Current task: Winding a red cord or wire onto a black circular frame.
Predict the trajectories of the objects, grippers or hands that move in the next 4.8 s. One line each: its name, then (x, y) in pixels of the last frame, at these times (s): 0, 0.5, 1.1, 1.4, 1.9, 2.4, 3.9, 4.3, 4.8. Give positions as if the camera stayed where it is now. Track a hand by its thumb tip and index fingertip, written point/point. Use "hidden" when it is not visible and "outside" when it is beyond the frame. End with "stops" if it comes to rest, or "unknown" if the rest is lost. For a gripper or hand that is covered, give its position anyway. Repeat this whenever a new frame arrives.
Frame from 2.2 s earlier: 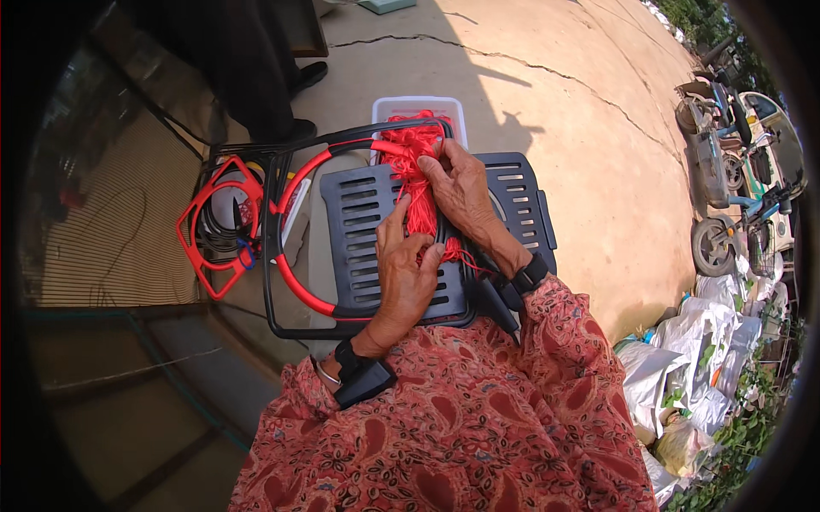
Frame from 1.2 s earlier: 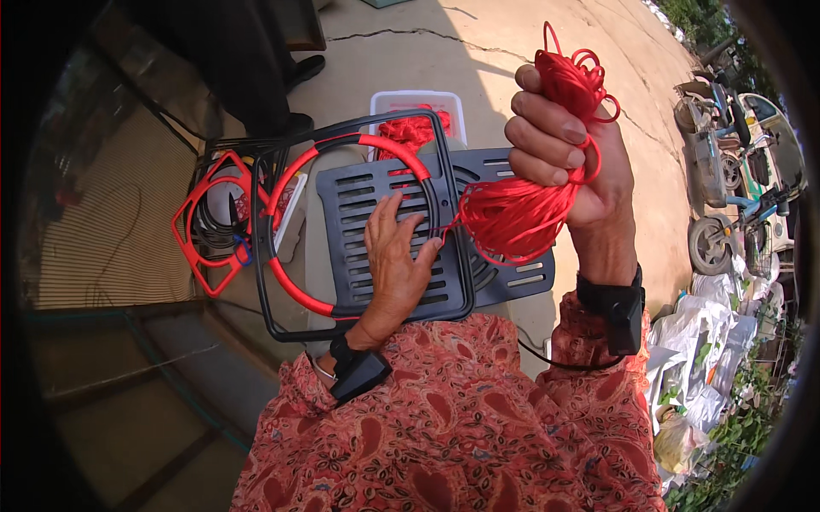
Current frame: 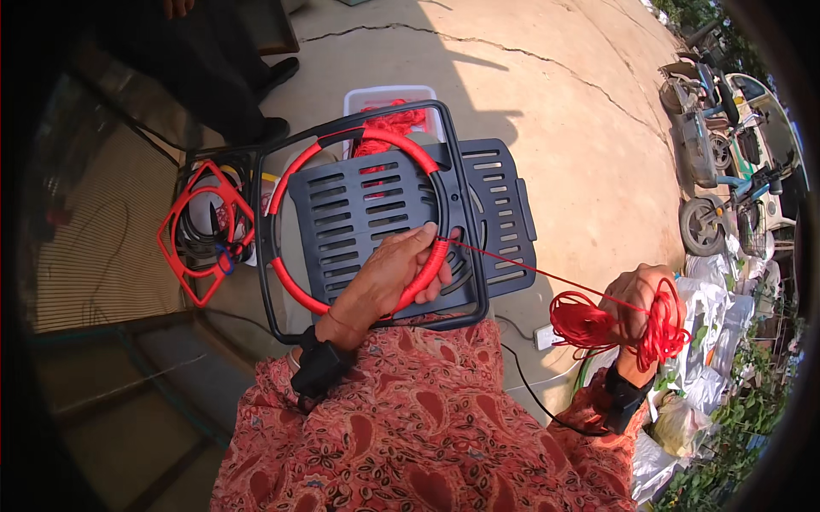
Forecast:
black frame with red-wrapped ring: (359, 223) (332, 212) (315, 213) (294, 208) (283, 216) (298, 225) (332, 239) (336, 234) (322, 234)
bundle of red cord: (621, 320) (536, 293) (468, 334) (439, 272) (405, 246) (413, 249) (452, 147) (618, 265) (458, 299)
left hand: (430, 228)/(452, 245) (410, 208)/(425, 231) (386, 193)/(400, 220) (396, 202)/(386, 230) (387, 190)/(375, 217) (396, 207)/(383, 231) (416, 229)/(419, 252) (411, 227)/(422, 238) (399, 224)/(404, 239)
right hand: (668, 298)/(646, 320) (547, 252)/(530, 247) (479, 345)/(468, 307) (449, 287)/(456, 257) (408, 248)/(409, 207) (440, 212)/(441, 186) (457, 104)/(423, 118) (627, 253)/(616, 236) (483, 305)/(483, 282)

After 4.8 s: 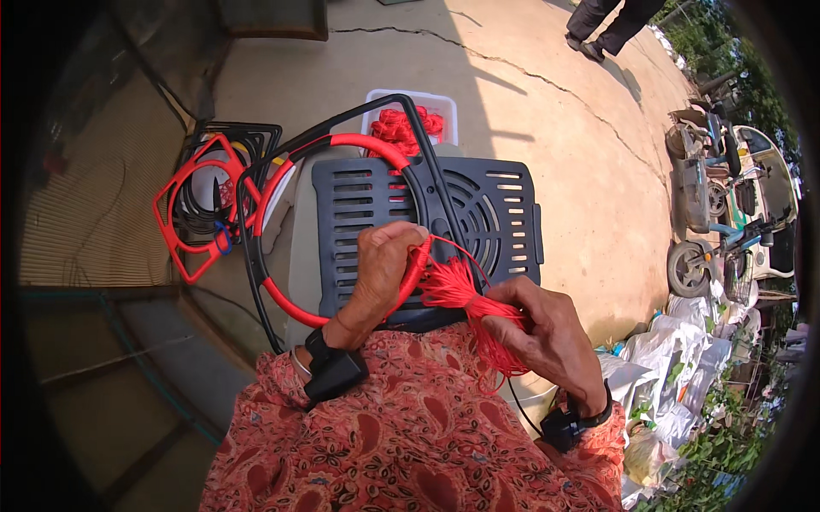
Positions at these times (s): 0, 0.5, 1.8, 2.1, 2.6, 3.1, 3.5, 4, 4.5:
black frame with red-wrapped ring: (343, 228) (320, 225) (367, 232) stops
bundle of red cord: (477, 310) (434, 256) (436, 265) (413, 185) (413, 161) (590, 313) (566, 318) (565, 327) (577, 299)
left hand: (423, 230)/(425, 245) (422, 224)/(412, 237) (458, 260)/(454, 258) (449, 255)/(446, 260) (446, 251)/(442, 259) (436, 244)/(437, 238) (432, 246)/(438, 253) (442, 252)/(449, 269) (454, 245)/(458, 268)
right hand: (500, 318)/(502, 296) (439, 264)/(440, 238) (410, 237)/(422, 219) (406, 177)/(415, 161) (428, 143)/(412, 145) (574, 312)/(567, 290) (552, 315)/(547, 305) (558, 321)/(557, 318) (566, 301)/(565, 301)

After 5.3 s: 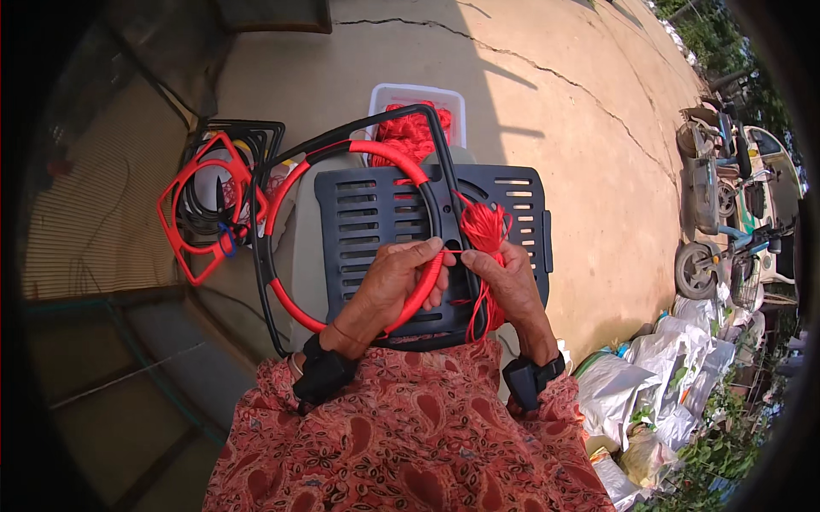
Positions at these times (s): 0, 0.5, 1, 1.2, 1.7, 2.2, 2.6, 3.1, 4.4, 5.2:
black frame with red-wrapped ring: (357, 237) (355, 233) (345, 232) (306, 224) (279, 188) (283, 178) (306, 201) (330, 226) (342, 238) (348, 242)
bundle of red cord: (486, 256) (501, 261) (528, 279) (520, 296) (459, 312) (440, 280) (447, 261) (446, 298) (391, 190) (586, 298)
left hand: (429, 234)/(447, 263) (430, 238)/(454, 264) (411, 232)/(420, 256) (382, 224)/(393, 249) (420, 211)/(402, 231) (437, 203)/(417, 219) (436, 218)/(416, 236) (436, 257)/(427, 267) (440, 261)/(429, 267) (433, 251)/(442, 270)
right hand: (465, 255)/(463, 253) (485, 259)/(483, 258) (510, 270)/(505, 260) (502, 286)/(495, 265) (455, 312)/(455, 287) (431, 269)/(447, 248) (448, 252)/(462, 230) (445, 231)/(455, 248) (377, 185)/(386, 176) (591, 264)/(578, 263)

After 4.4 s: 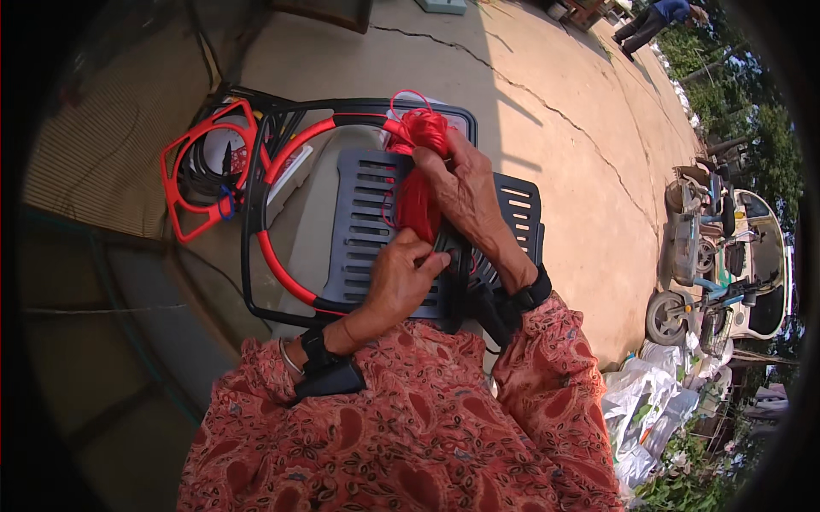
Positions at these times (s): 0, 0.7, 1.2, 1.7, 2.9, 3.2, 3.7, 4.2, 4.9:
black frame with red-wrapped ring: (356, 214) (362, 218) (359, 211) (324, 190) (363, 208) (375, 217) (372, 220) (363, 215) (367, 215)
bundle of red cord: (420, 173) (573, 301) (458, 290) (445, 248) (424, 249) (401, 209) (402, 203) (548, 232) (562, 291)
left hand: (445, 251)/(431, 257) (441, 240)/(445, 260) (443, 231)/(444, 252) (441, 222)/(422, 230) (434, 252)/(423, 263) (441, 252)/(440, 271) (443, 258)/(443, 275) (437, 252)/(440, 268) (428, 247)/(434, 262)
right hand: (409, 165)/(416, 161) (579, 275)/(567, 275) (469, 310)/(476, 292) (438, 261)/(452, 243) (439, 234)/(441, 228) (454, 201)/(444, 188) (410, 210)/(419, 196) (551, 225)/(526, 203) (570, 286)/(560, 283)

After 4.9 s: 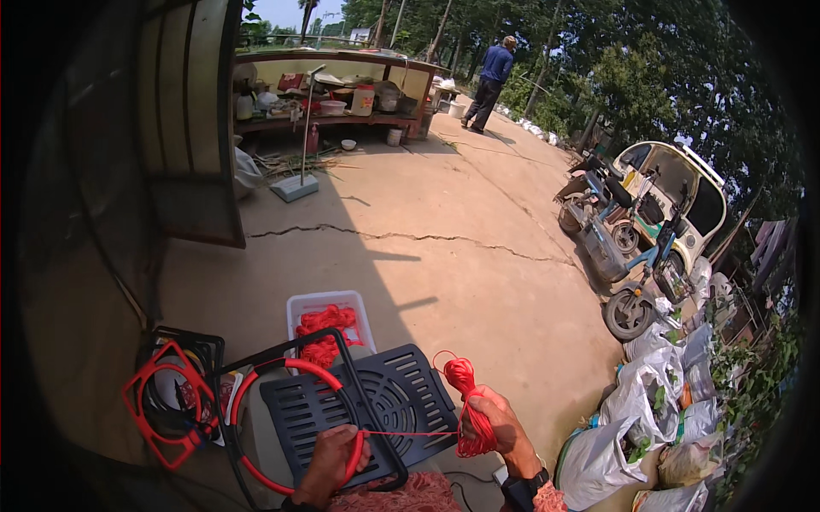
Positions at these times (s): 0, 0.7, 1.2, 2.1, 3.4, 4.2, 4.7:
black frame with red-wrapped ring: (297, 425) (273, 415) (273, 399) (302, 413) (301, 409) (285, 426) (301, 419)
bundle of red cord: (469, 407) (445, 396) (466, 393) (477, 420) (405, 447) (375, 441) (384, 441)
left hand: (352, 429)/(363, 437) (341, 425)/(347, 438) (347, 405)/(352, 420) (354, 401)/(380, 422) (379, 412)/(365, 425) (355, 416)/(345, 429) (365, 421)/(357, 432)
right hand: (472, 400)/(465, 401) (452, 391)/(438, 388) (479, 387)/(461, 383) (486, 420)/(474, 410) (404, 457)/(418, 445) (375, 430)/(376, 417) (380, 408)/(383, 419)

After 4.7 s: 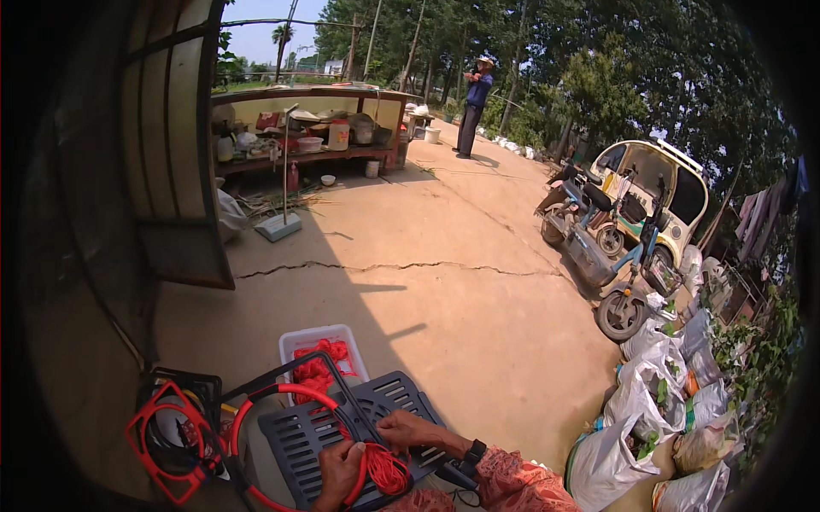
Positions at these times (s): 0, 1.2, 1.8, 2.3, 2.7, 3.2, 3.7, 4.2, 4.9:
bundle of red cord: (382, 465) (462, 389) (332, 420) (319, 433) (297, 437) (508, 403) (445, 437) (425, 445) (415, 423)
left hand: (361, 446)/(354, 457) (359, 450)/(367, 459) (360, 453)/(369, 464) (362, 454)/(368, 461) (364, 449)/(368, 454) (364, 446)/(371, 457) (360, 443)/(367, 451) (349, 440)/(362, 446) (346, 437)/(364, 450)
right hand: (374, 433)/(379, 444) (468, 368)/(468, 374) (351, 434)/(349, 422) (338, 422)/(337, 408) (309, 445)/(301, 429) (522, 379)/(503, 381) (443, 430)/(434, 419) (419, 451)/(424, 453) (401, 420)/(408, 423)

